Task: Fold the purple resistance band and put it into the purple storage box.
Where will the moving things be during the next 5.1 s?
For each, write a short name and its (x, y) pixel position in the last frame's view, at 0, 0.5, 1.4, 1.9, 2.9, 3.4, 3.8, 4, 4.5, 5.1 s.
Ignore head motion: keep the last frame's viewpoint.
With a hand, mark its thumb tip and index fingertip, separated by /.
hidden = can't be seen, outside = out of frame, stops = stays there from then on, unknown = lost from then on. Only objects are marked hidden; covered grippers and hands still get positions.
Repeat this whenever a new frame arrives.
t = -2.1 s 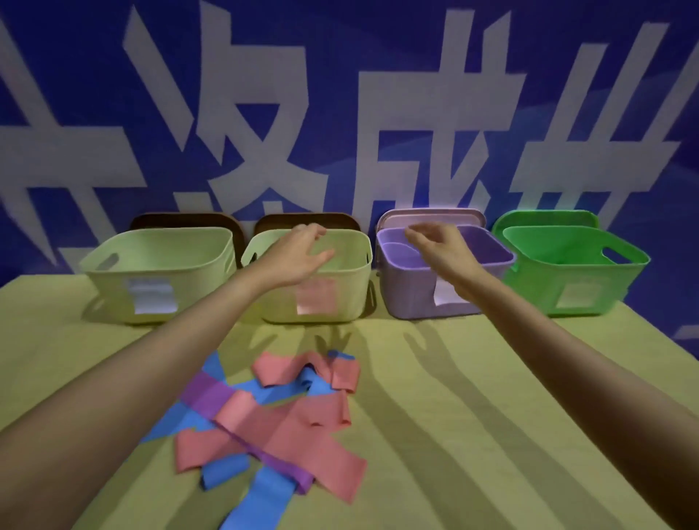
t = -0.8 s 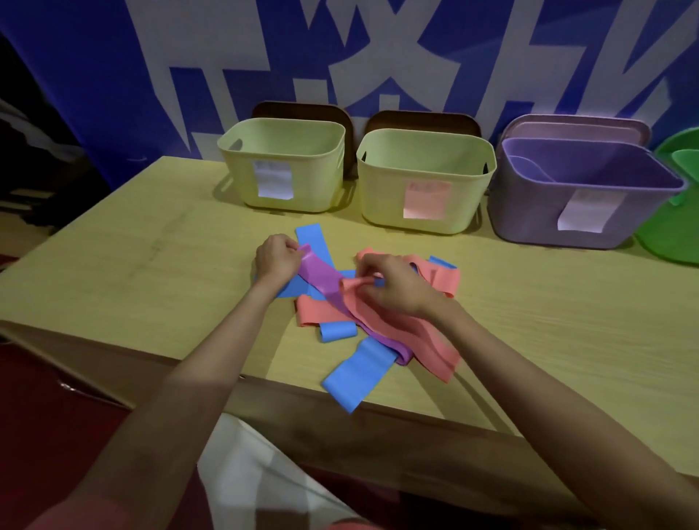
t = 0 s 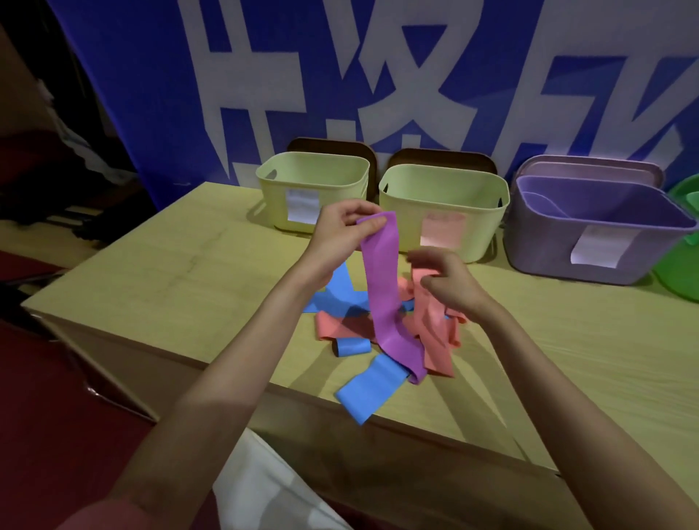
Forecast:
purple resistance band: (384, 301) (357, 258) (423, 302) (484, 338) (548, 359) (544, 366) stops
pink resistance band: (431, 319) (443, 335) stops
left hand: (379, 222)/(381, 214) (309, 174)/(309, 166) (317, 255)/(314, 260) (418, 272)/(434, 262) (517, 386)/(524, 386) (533, 444)/(528, 434) (541, 447)/(534, 430) (538, 444)/(529, 433) (539, 435)/(531, 426) (537, 432)/(529, 429)
right hand: (426, 283)/(409, 257) (400, 335)/(398, 327) (504, 330)/(513, 307) (565, 379)/(556, 347) (559, 443)/(562, 428) (559, 457)/(559, 427) (562, 457)/(562, 447) (564, 451)/(564, 444) (568, 439)/(560, 435) (566, 443)/(563, 435)

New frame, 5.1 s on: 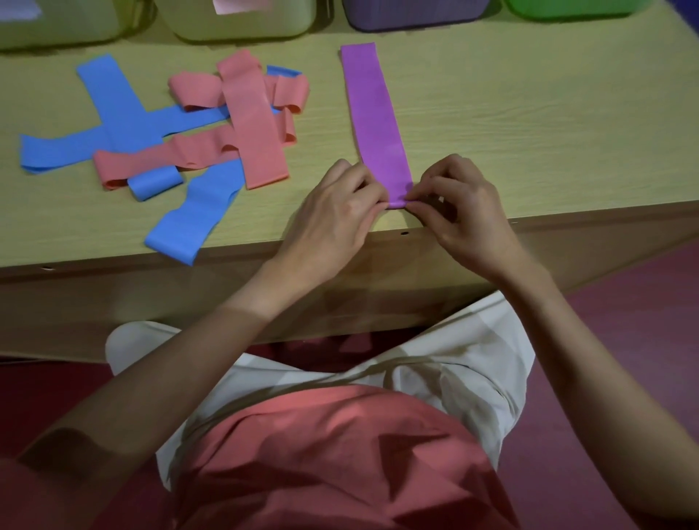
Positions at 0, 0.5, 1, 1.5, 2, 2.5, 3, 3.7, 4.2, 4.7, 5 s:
purple resistance band: (376, 126) (375, 123) (374, 123) (373, 120) (373, 118) (373, 117) (372, 113) (370, 108) (370, 105) (374, 112) (374, 136)
left hand: (381, 200)/(375, 201) (386, 200)/(376, 194) (379, 188)/(369, 189) (383, 193)/(372, 185) (383, 179)/(370, 180) (379, 184)/(369, 177) (372, 168)/(363, 173) (378, 162)/(368, 159) (372, 157)/(366, 152) (372, 169)/(364, 150) (367, 201)/(358, 187)
right hand: (410, 201)/(409, 196) (410, 194)/(411, 192) (407, 192)/(410, 185) (410, 187)/(408, 185) (401, 184)/(407, 177) (402, 179)/(402, 172) (398, 173)/(402, 167) (398, 169)/(402, 156) (395, 167)/(395, 151) (388, 166)/(390, 159) (385, 193)/(388, 184)

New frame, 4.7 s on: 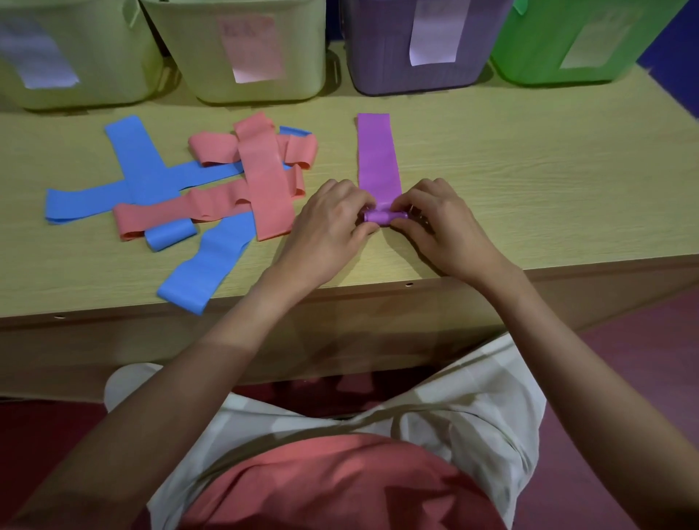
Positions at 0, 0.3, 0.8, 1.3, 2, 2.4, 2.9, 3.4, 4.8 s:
purple resistance band: (379, 170) (379, 193) stops
left hand: (377, 222)/(370, 203) (372, 252)/(364, 239) (378, 256)/(372, 230) (382, 242)/(373, 239) (377, 251)/(371, 236) (371, 246)/(368, 237) (370, 240)/(370, 229) (377, 239)/(375, 223) (375, 214)/(363, 224)
right hand: (393, 219)/(394, 212) (390, 245)/(393, 236) (391, 247)/(395, 238) (388, 243)/(392, 240) (386, 245)/(392, 239) (390, 244)/(396, 235) (389, 243)/(392, 233) (392, 241)/(393, 232) (390, 237)/(396, 228)

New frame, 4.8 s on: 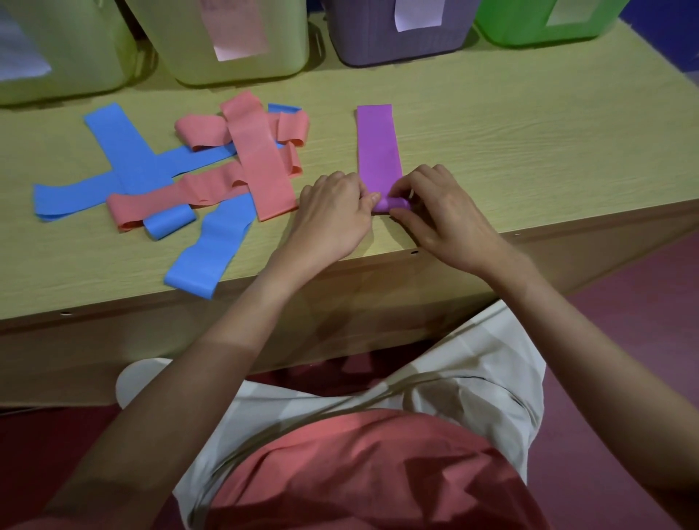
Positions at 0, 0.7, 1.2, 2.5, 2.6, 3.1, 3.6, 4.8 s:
left hand: (375, 185)/(364, 197) (374, 210)/(368, 196) (373, 190)/(371, 182) (376, 193)/(369, 172) (373, 188)/(367, 174) (372, 183)/(369, 182) (376, 186)/(372, 180) (370, 176)/(370, 164)
right hand: (392, 208)/(397, 198) (391, 199)/(394, 192) (393, 193)/(397, 181) (395, 182)/(395, 177) (396, 181)/(394, 174) (397, 193)/(398, 180) (396, 191)/(403, 168) (395, 193)/(401, 168)

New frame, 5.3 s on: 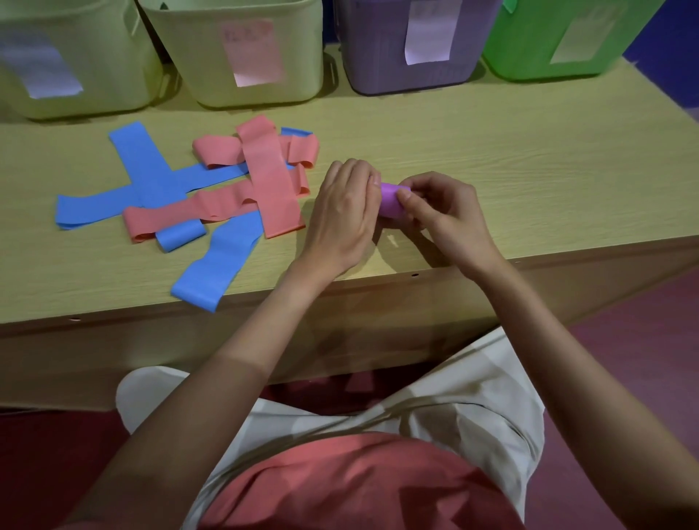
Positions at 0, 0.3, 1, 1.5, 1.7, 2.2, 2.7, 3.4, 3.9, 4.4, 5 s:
purple resistance band: (390, 201) (389, 199) (367, 183) (360, 156) (357, 155) (348, 160) (353, 154) (357, 152) (358, 151) (357, 145) (349, 137)
left hand: (369, 174)/(372, 189) (370, 169)/(370, 184) (338, 118)/(342, 157) (333, 84)/(329, 136) (332, 82)/(325, 125) (316, 86)/(318, 142) (322, 85)/(317, 140) (331, 89)/(323, 146) (336, 91)/(325, 148) (325, 92)/(323, 155) (318, 91)/(318, 153)
right hand: (400, 194)/(397, 194) (400, 185)/(392, 190) (378, 173)/(375, 140) (370, 146)/(373, 110) (369, 143)/(370, 111) (352, 160)/(358, 115) (362, 138)/(360, 118) (363, 137)/(364, 119) (361, 146)/(361, 125) (355, 153)/(360, 121) (357, 131)/(360, 113)

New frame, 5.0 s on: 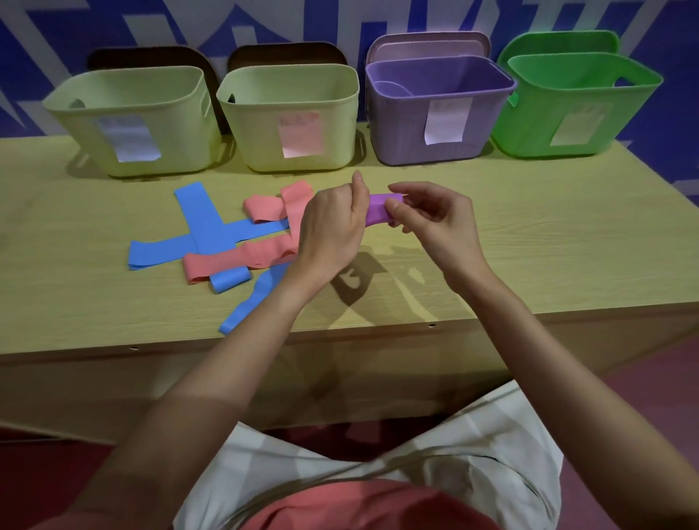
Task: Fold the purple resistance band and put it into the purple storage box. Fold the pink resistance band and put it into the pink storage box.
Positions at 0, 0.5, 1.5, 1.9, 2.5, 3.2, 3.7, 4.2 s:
purple resistance band: (380, 209) (414, 122) (419, 80) (415, 112) (412, 131) hidden hidden hidden
left hand: (358, 174)/(354, 219) (377, 96)/(393, 147) (388, 43)/(383, 57) (375, 64)/(376, 51) (378, 64)/(378, 51) (377, 61)/(369, 57) (338, 69)/(331, 51) (256, 203)/(250, 192)
right hand: (387, 205)/(389, 190) (409, 137)/(414, 119) (412, 73)/(419, 80) (411, 116)/(415, 107) (399, 130)/(410, 115) (408, 102)/(409, 115) (398, 44)/(403, 52) (337, 177)/(338, 160)

